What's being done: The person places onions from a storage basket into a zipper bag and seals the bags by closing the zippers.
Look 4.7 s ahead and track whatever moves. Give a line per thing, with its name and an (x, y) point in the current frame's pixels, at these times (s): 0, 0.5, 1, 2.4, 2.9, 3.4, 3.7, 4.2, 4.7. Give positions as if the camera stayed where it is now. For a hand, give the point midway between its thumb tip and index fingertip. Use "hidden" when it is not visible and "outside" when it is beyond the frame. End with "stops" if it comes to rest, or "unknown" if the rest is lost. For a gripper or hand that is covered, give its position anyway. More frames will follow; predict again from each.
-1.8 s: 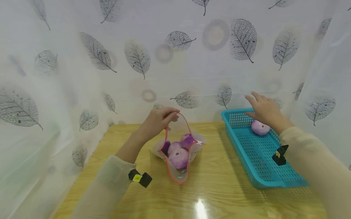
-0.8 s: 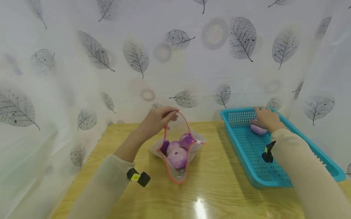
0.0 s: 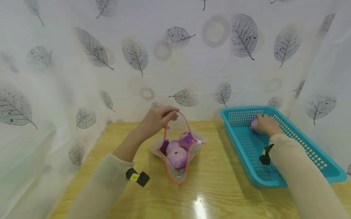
purple onion: (258, 125) (255, 125) (257, 128) (267, 134) (269, 129) (261, 127) (257, 128) (253, 134) (245, 138)
right hand: (254, 121) (253, 124) (253, 128) (258, 134) (260, 131) (256, 132) (252, 132) (247, 136) (238, 141)

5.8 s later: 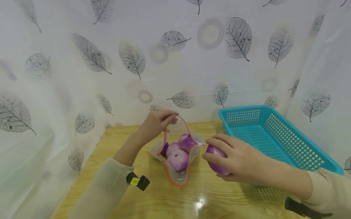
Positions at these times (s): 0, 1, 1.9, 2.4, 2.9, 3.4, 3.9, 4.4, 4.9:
purple onion: (218, 160) (183, 150) (176, 138) (173, 140) stops
left hand: (177, 117) (177, 117) (176, 116) (176, 116) (176, 117) (175, 116) (176, 118) (169, 122) (159, 140)
right hand: (209, 165) (176, 159) (171, 147) (177, 145) (185, 143) (190, 139) (197, 142) (198, 144) (200, 141)

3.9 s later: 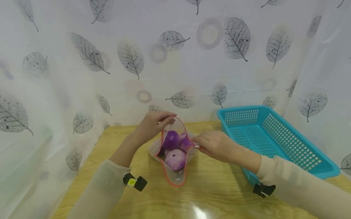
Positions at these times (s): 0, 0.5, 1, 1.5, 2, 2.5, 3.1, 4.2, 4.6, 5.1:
purple onion: (171, 140) (171, 140) (171, 140) (171, 140) (173, 145) (178, 157) (186, 157) (186, 161) stops
clear cartoon-print bag with red zipper: (174, 153) (174, 153) (175, 151) (177, 150) (178, 146) (180, 151) (185, 149) (186, 153) stops
left hand: (175, 118) (168, 122) (157, 140) (157, 149) (150, 138) (144, 131) (140, 129) (141, 125) (154, 112) (191, 117)
right hand: (195, 142) (197, 144) (199, 141) (202, 141) (209, 137) (216, 125) (226, 119) (221, 126) stops

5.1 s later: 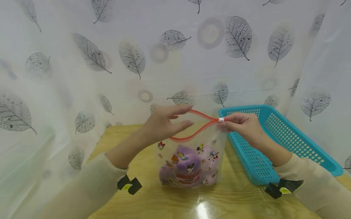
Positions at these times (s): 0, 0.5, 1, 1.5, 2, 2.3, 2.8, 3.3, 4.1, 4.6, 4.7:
purple onion: (186, 160) (186, 160) (186, 160) (186, 160) (186, 160) (186, 160) (186, 160) (186, 160) (194, 162) (194, 160) (194, 159)
clear cartoon-print bag with red zipper: (188, 152) (188, 152) (189, 152) (189, 153) (190, 154) (190, 153) (191, 152) (193, 153) (195, 151) stops
left hand: (192, 116) (220, 118) (226, 124) (220, 127) (213, 130) (209, 132) (213, 129) (217, 131) (202, 130) (187, 130) (185, 131)
right hand: (221, 124) (222, 125) (220, 127) (222, 128) (221, 130) (221, 131) (219, 130) (222, 129) (226, 126) (229, 123) (231, 123)

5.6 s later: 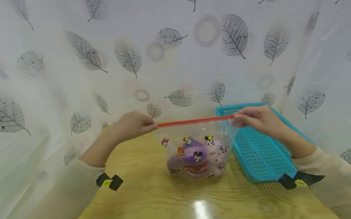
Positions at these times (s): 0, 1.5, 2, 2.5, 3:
purple onion: (194, 155) (183, 152) (182, 143) (181, 138) (181, 136)
clear cartoon-print bag with red zipper: (195, 148) (183, 145) stops
left hand: (155, 131) (144, 124) (148, 118) (150, 122) (154, 123)
right hand: (235, 120) (212, 112) (207, 109) (207, 112) (206, 115)

